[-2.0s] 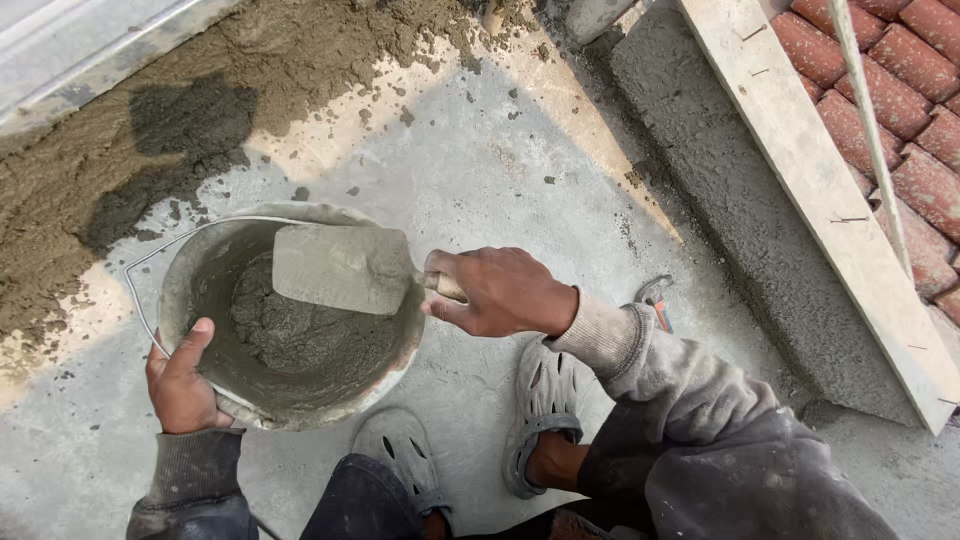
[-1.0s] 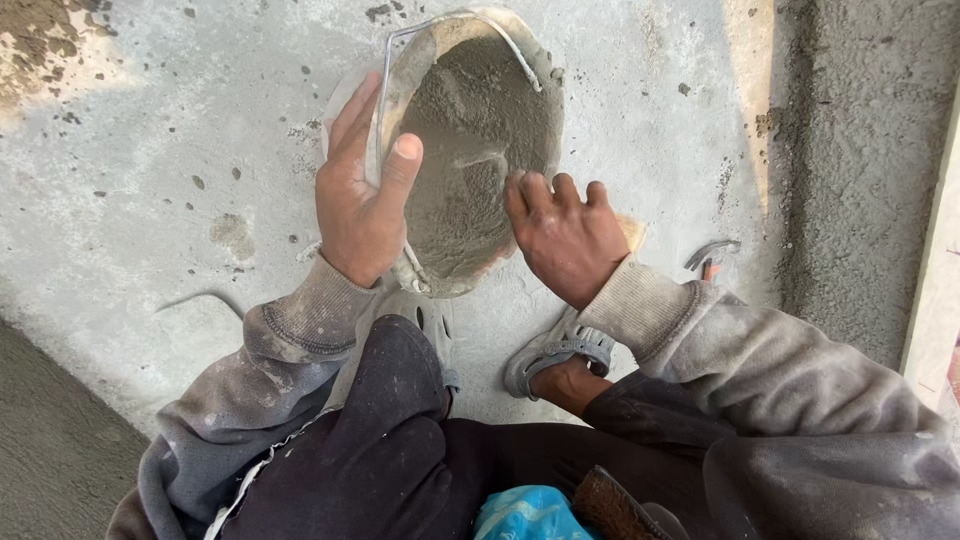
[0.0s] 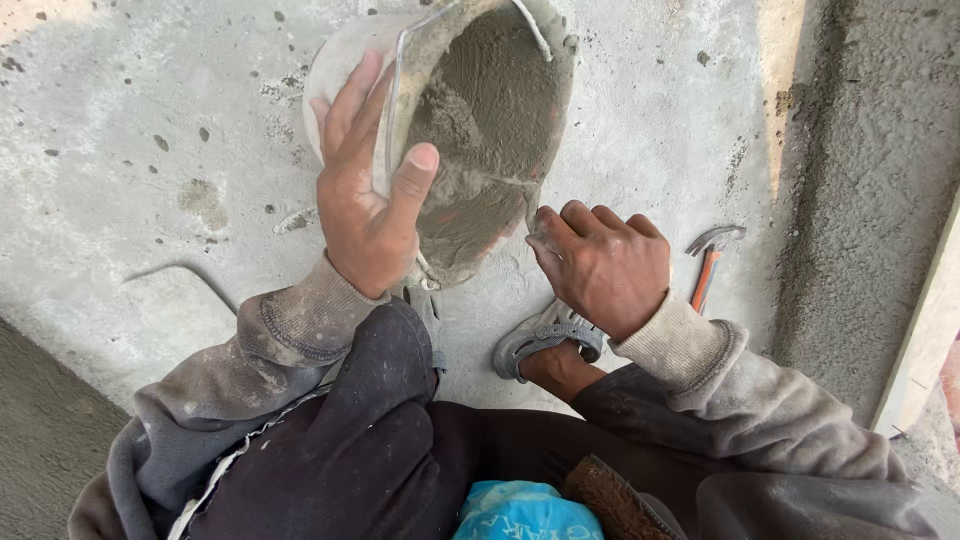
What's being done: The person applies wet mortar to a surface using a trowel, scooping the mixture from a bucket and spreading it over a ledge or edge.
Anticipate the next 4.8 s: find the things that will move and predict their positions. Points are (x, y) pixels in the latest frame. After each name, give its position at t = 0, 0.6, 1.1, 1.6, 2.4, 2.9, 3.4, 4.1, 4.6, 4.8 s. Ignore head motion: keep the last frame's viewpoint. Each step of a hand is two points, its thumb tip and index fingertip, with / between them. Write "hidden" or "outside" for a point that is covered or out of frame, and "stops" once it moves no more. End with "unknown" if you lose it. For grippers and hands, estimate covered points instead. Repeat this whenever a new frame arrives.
mortar bucket with wire handle: (458, 132) (428, 135) (502, 141) (387, 137) (480, 128) (446, 141) (456, 147) (422, 131) (402, 123) (391, 119)
steel trowel with wooden handle: (502, 192) (606, 159) (559, 166) (657, 116) (538, 130) (635, 144) outside outside outside outside
left hand: (428, 160)/(409, 81) (400, 174)/(381, 80) (439, 197)/(420, 83) (304, 194)/(286, 128) (488, 171)/(448, 71) (376, 152)/(349, 93) (373, 155)/(349, 97) (317, 154)/(292, 93) (298, 143)/(279, 92) (287, 136)/(268, 88)
right hand: (530, 251)/(542, 236) (692, 196)/(736, 161) (612, 218)/(626, 201) (763, 156)/(757, 150) (584, 156)/(610, 138) (728, 206)/(756, 175) outside (824, 36)/(842, 27) outside outside

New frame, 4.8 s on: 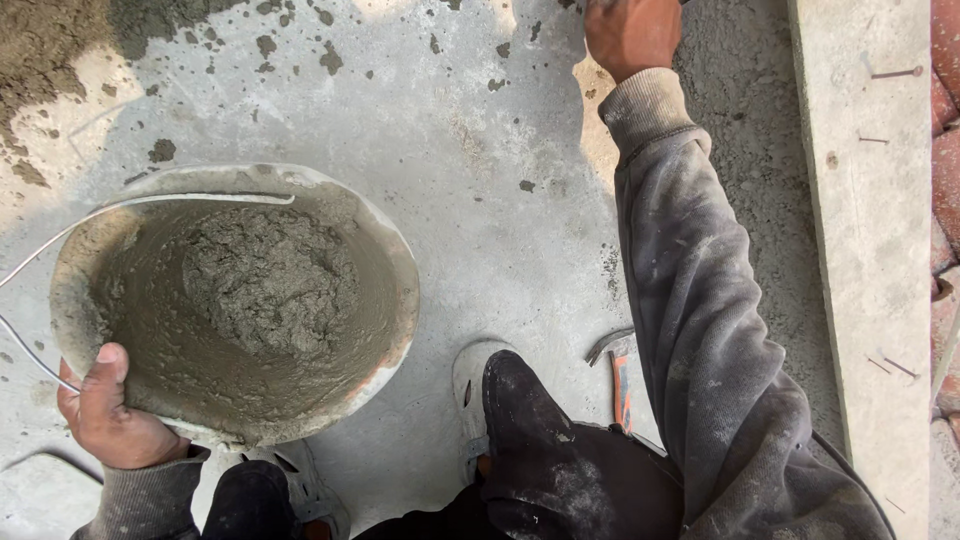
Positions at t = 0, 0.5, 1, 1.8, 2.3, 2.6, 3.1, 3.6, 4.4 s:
mortar bucket with wire handle: (235, 305) (251, 300) (271, 316) (276, 343) (284, 342) (292, 348) (287, 347) (267, 320) (250, 305)
steel trowel with wooden handle: (614, 16) (691, 29) (490, 208) (384, 240) (395, 307) (405, 328) (399, 331) (469, 250) (669, 48)
left hand: (110, 351)/(106, 304) (131, 353)/(128, 304) (173, 342)/(172, 300) (284, 375)/(264, 294) (278, 370)/(258, 292) (277, 379)/(257, 300) (274, 376)/(238, 298) (153, 362)/(173, 309) (121, 346)/(132, 292)
right hand: outside (675, 25)/(699, 31) (534, 297)/(562, 264) (427, 308)/(435, 269) (445, 354)/(450, 325) (455, 363)/(452, 326) (453, 350)/(441, 338) (514, 305)/(530, 294) (685, 22)/(668, 37)

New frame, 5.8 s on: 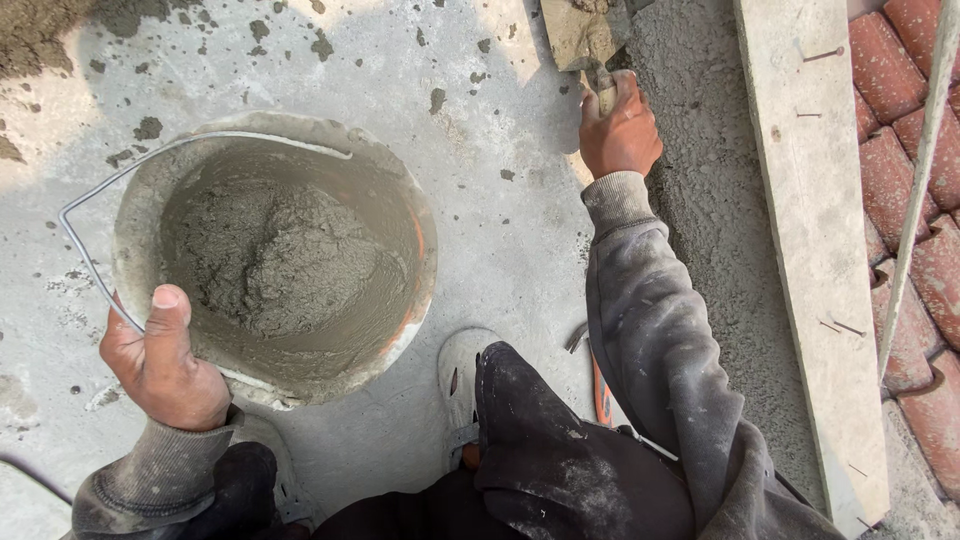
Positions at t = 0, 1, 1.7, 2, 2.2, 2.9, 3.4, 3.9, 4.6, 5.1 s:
mortar bucket with wire handle: (276, 260) (329, 262) (324, 277) (316, 279) (309, 279) (278, 295) (281, 282) (264, 267) (265, 259) (266, 252)
steel trowel with wooden handle: (586, 33) (386, 291) (410, 305) (451, 267) (403, 277) (522, 139) (707, 54) (565, 47) outside (555, 14)
left hand: (166, 291)/(159, 245) (293, 285)/(259, 220) (301, 297)/(262, 221) (311, 301)/(268, 224) (315, 304)/(269, 225) (159, 315)/(182, 283) (167, 315)/(192, 293) (150, 298)/(151, 254) (143, 299)/(142, 258) (155, 290)/(144, 249)
right hand: (588, 96)/(614, 80) (457, 307)/(465, 273) (483, 309)/(493, 290) (507, 279)/(526, 263) (459, 285)/(469, 273) (646, 217)/(645, 225) (745, 88)/(745, 104) (592, 88)/(579, 100) outside (545, 22)/(573, 6)

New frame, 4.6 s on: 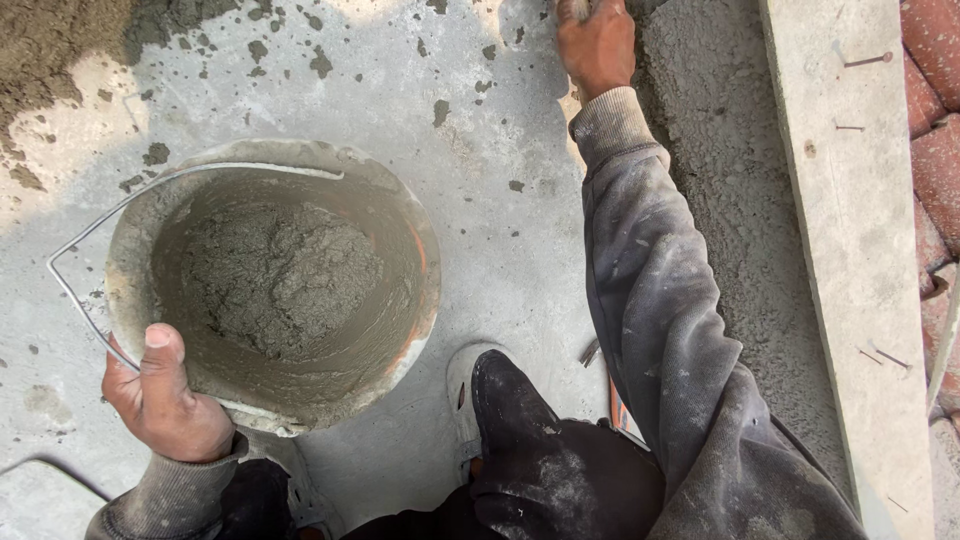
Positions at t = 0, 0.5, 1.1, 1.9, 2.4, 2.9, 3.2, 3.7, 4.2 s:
mortar bucket with wire handle: (274, 287) (276, 280) (260, 276) (292, 281) (289, 282) (261, 295) (206, 331) (242, 312) (251, 271)
steel trowel with wooden handle: (578, 8) (565, 26) (576, 121) (531, 104) (635, 153) (628, 132) (636, 167) (305, 324) (370, 241)
left hand: (159, 332)/(161, 290) (170, 323)/(162, 281) (158, 322)/(153, 271) (208, 325)/(181, 266) (200, 320)/(179, 263) (169, 341)/(144, 280) (94, 359)/(100, 309) (223, 318)/(173, 255) (243, 320)/(227, 247)
right hand: outside (554, 35)/(583, 18) (605, 170)/(601, 185) (549, 156)/(562, 155) (655, 196)/(641, 212) (651, 185)/(650, 204) (652, 223)/(632, 231) (369, 348)/(340, 312) (411, 316)/(429, 296)

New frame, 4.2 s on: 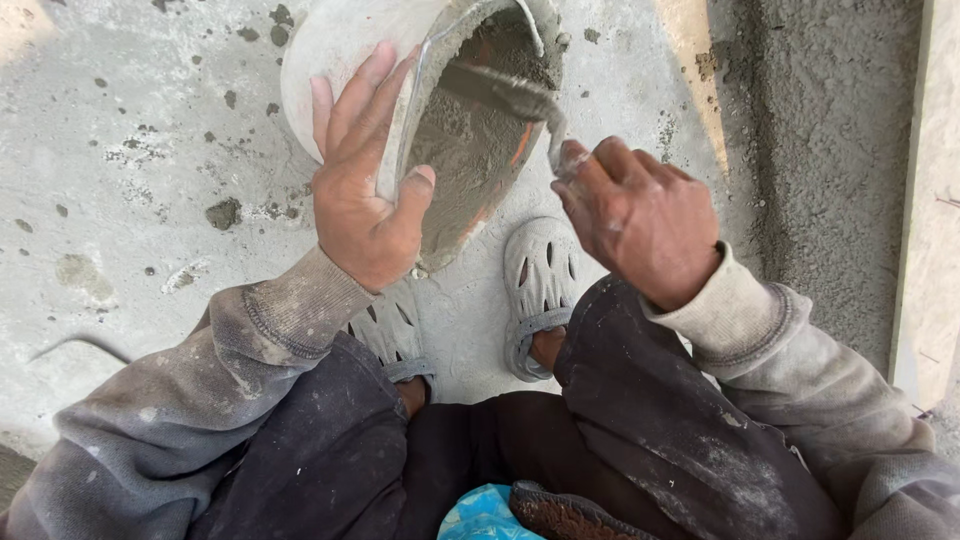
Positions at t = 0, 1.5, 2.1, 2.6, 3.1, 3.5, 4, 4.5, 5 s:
mortar bucket with wire handle: (438, 112) (503, 97) (355, 33) (400, 44) (499, 74) (497, 81) (394, 43) (411, 42) (483, 69)
steel trowel with wooden handle: (522, 99) (495, 137) outside outside (521, 135) (511, 135) (596, 41) outside (553, 52)
left hand: (421, 177)/(418, 76) (474, 112)/(432, 20) (201, 40)/(186, 4) (275, 17)/(277, 2) (485, 86)/outside (524, 101)/outside (273, 30)/(289, 22) (288, 21)/(309, 41) (428, 57)/outside
right hand: (569, 189)/(584, 168) (548, 201)/(554, 170) outside (743, 41)/(734, 41) (601, 170)/(602, 161) (551, 170)/(542, 143) (613, 143)/(640, 119) outside (614, 150)/(630, 121)

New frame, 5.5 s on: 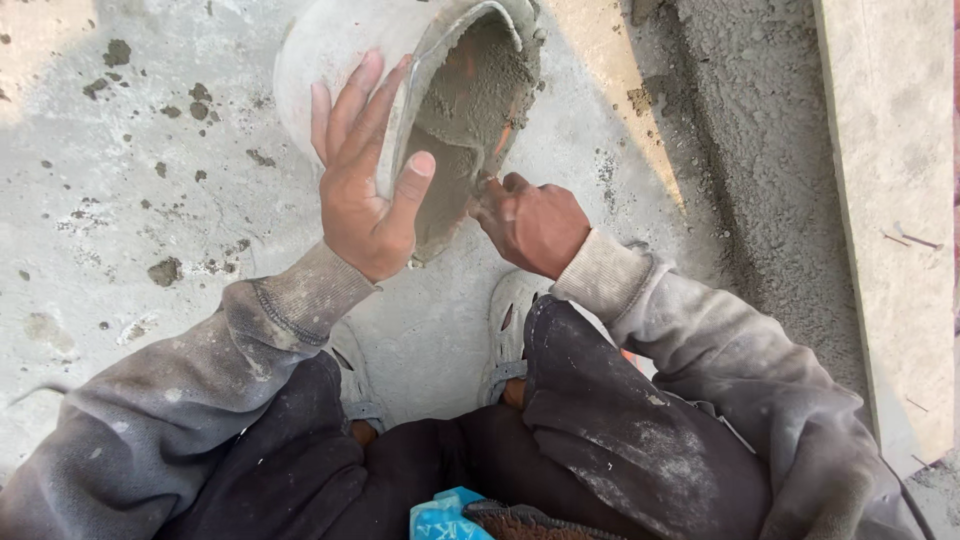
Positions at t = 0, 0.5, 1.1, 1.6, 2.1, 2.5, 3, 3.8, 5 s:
mortar bucket with wire handle: (423, 112) (437, 133) (447, 113) (453, 112) (435, 120) (433, 121) (439, 110) (440, 169) (170, 348)
steel trowel with wooden handle: (462, 158) (438, 99) (438, 56) (443, 172) (432, 161) (452, 165) (449, 162) (419, 207) (281, 322)
left hand: (427, 161)/(400, 73) (378, 97)/(369, 34) (423, 98)/(407, 21) (428, 97)/(415, 19) (413, 129)/(405, 53) (422, 111)/(404, 32) (415, 137)/(413, 59) (408, 187)/(389, 105) (79, 366)/(75, 363)
right hand: (476, 211)/(483, 178) (527, 171)/(498, 128) (491, 138)/(489, 117) (496, 224)/(473, 176) (472, 209)/(469, 201) (486, 198)/(495, 162) (479, 219)/(481, 196) (456, 231)/(463, 228) (359, 373)/(350, 345)

